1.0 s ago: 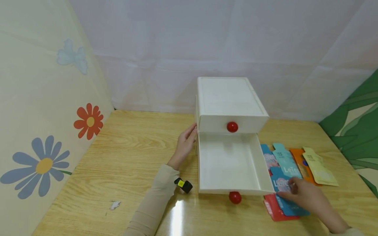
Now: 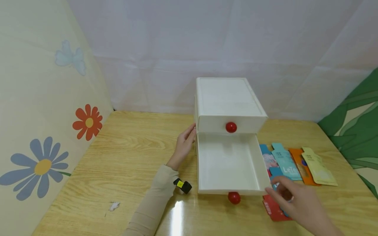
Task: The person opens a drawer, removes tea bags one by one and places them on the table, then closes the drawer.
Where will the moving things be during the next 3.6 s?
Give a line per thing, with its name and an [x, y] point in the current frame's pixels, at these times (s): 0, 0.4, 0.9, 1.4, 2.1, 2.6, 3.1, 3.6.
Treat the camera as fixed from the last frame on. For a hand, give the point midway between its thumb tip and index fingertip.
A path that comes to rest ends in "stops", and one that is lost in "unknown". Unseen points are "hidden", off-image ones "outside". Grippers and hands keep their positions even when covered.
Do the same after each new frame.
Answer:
white drawer with red knob: [230, 169] [230, 169] [231, 170] [231, 168] [232, 163] [230, 155] [229, 151] [227, 145]
right hand: [275, 189] [251, 209] [238, 206] [235, 201] [238, 186] [237, 174] [233, 166] [232, 155]

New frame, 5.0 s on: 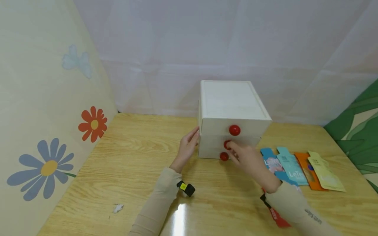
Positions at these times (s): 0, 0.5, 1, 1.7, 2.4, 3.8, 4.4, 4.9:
white drawer with red knob: [224, 154] [223, 153] [224, 154] [224, 154] [225, 155] [225, 157] [226, 161] [227, 164]
left hand: [206, 129] [207, 131] [215, 131] [217, 131] [216, 131] [209, 140] stops
right hand: [235, 152] [231, 163] [230, 162] [231, 160] [232, 162] [230, 168] [230, 174] [233, 178]

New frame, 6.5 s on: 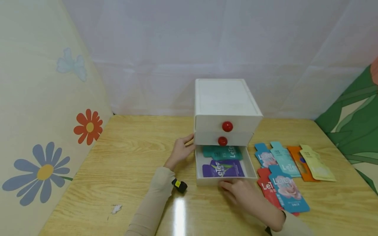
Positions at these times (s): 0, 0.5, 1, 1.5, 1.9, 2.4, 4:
purple tea packet: [224, 169] [224, 169] [222, 169] [223, 169] [222, 168] [222, 162] [299, 175]
right hand: [230, 189] [231, 170] [227, 166] [226, 169] [226, 166] [227, 162] [304, 163]

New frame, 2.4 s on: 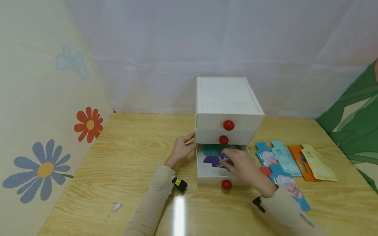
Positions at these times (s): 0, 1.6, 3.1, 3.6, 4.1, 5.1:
purple tea packet: [223, 161] [302, 175] [313, 194] [309, 192] stops
right hand: [228, 161] [305, 163] [317, 178] [307, 172] [275, 159] [234, 157]

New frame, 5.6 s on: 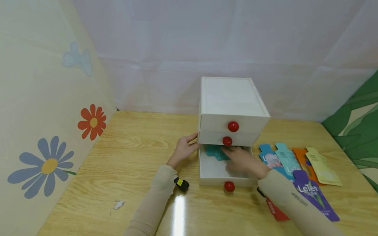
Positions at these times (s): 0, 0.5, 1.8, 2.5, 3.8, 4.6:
teal tea packet with white flower: [225, 153] [225, 153] [227, 160] [228, 161] [260, 154] [319, 172]
right hand: [232, 157] [235, 156] [235, 162] [237, 163] [268, 156] [331, 171]

